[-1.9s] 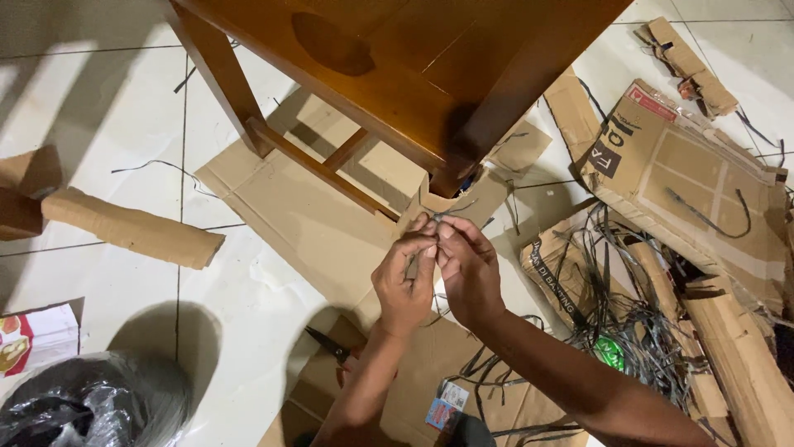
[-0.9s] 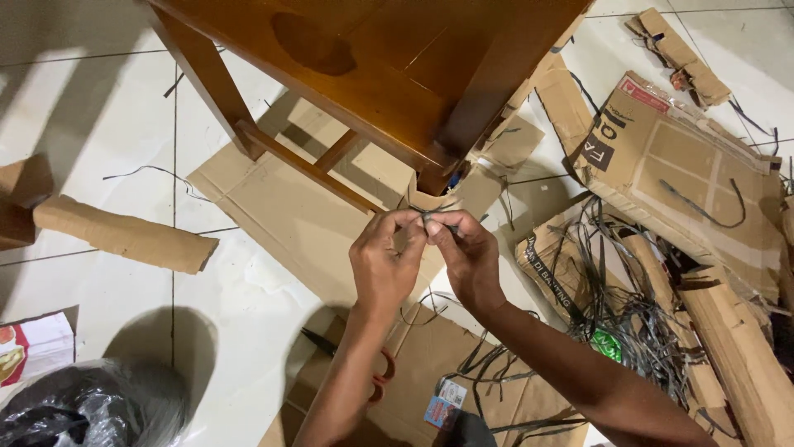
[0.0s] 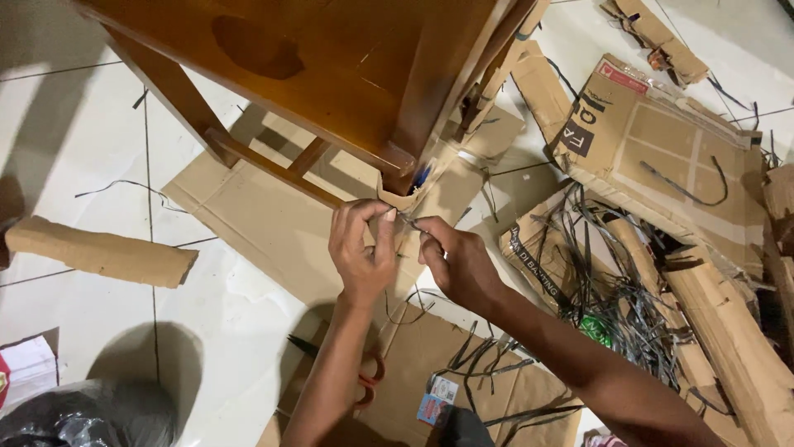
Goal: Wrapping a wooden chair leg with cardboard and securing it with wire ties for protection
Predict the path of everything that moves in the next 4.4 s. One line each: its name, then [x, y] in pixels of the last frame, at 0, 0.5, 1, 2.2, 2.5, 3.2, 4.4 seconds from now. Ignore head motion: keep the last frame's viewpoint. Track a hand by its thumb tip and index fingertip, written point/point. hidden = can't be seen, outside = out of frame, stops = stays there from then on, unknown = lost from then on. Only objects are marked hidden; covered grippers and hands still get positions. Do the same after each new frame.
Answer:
left hand: [388, 208]/[388, 209] [392, 205]/[391, 209] [391, 220]/[389, 218] [406, 222]/[408, 222] [406, 232]/[405, 228] [456, 281]/[455, 283] [515, 315]/[518, 311]
right hand: [427, 238]/[416, 237] [427, 248]/[418, 251] [429, 259]/[419, 261] [413, 262]/[410, 271] [419, 280]/[415, 283] [496, 339]/[490, 334] [608, 318]/[614, 306]

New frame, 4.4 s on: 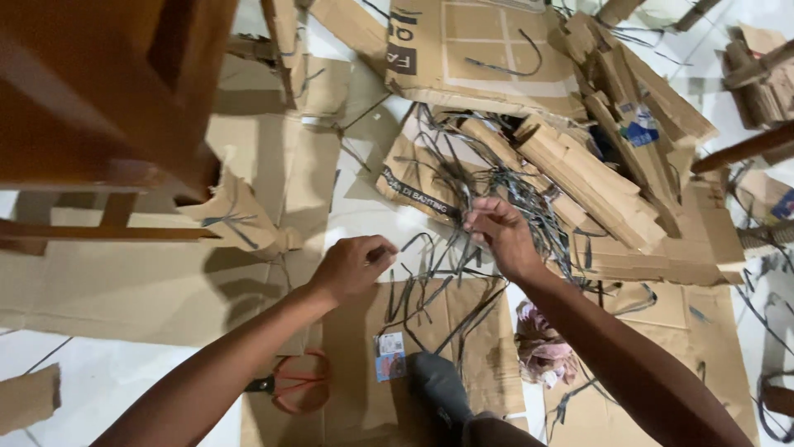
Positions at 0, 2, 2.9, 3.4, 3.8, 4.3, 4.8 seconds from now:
black plastic tie strip: [465, 211] [275, 246] [293, 220] [267, 244] [248, 247] [258, 240] [259, 252]
left hand: [389, 261]/[393, 255] [246, 234]/[250, 215] [274, 230]/[240, 199] [268, 230]/[243, 209] [231, 254]/[220, 238] [250, 259]/[257, 253] [252, 246]/[266, 251]
right hand: [470, 218]/[472, 205] [259, 248]/[262, 238] [283, 203]/[284, 201] [263, 245]/[249, 213] [251, 246]/[245, 219] [252, 247]/[249, 196] [272, 258]/[273, 265]

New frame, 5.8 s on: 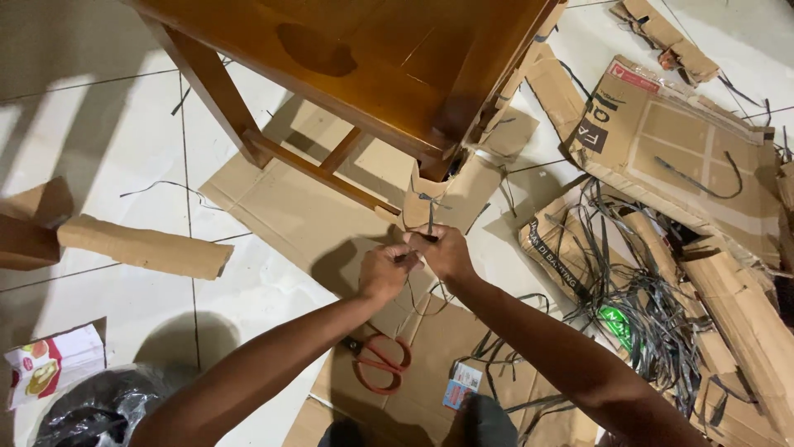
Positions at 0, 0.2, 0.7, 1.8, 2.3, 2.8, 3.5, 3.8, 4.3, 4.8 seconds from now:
left hand: [416, 256]/[416, 254] [411, 258]/[411, 258] [405, 245]/[402, 246] [411, 246]/[410, 248] [409, 246]/[409, 249] [405, 249]/[404, 247] [401, 239]/[404, 249] [400, 228]/[403, 240] [406, 245]/[412, 238] [409, 247]/[401, 250]
right hand: [411, 236]/[408, 238] [413, 237]/[410, 244] [423, 244]/[412, 240] [437, 272]/[416, 251] [418, 260]/[416, 254] [421, 243]/[411, 237] [423, 246]/[417, 245] [423, 243]/[423, 249] [422, 243]/[416, 246] [429, 247]/[430, 243]

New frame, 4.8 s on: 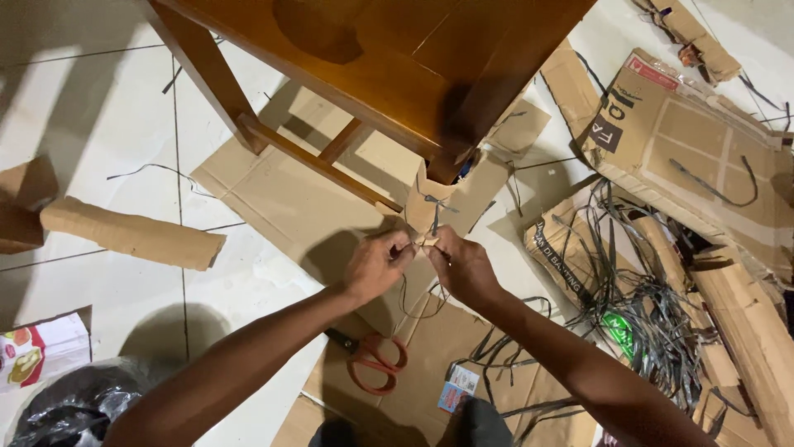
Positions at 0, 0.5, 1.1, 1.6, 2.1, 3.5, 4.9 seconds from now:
black plastic tie strip: [421, 245] [425, 227] [435, 230] [429, 241] stops
left hand: [411, 247]/[403, 250] [404, 240]/[402, 243] [425, 251]/[434, 247] [425, 264]/[416, 262] [419, 261]/[413, 260] [421, 263]/[420, 268] [413, 230]/[407, 238]
right hand: [432, 249]/[434, 245] [445, 221]/[450, 227] [445, 228]/[441, 239] [432, 225]/[430, 228] [433, 223]/[424, 233] [432, 238]/[422, 231] [426, 243]/[426, 246]

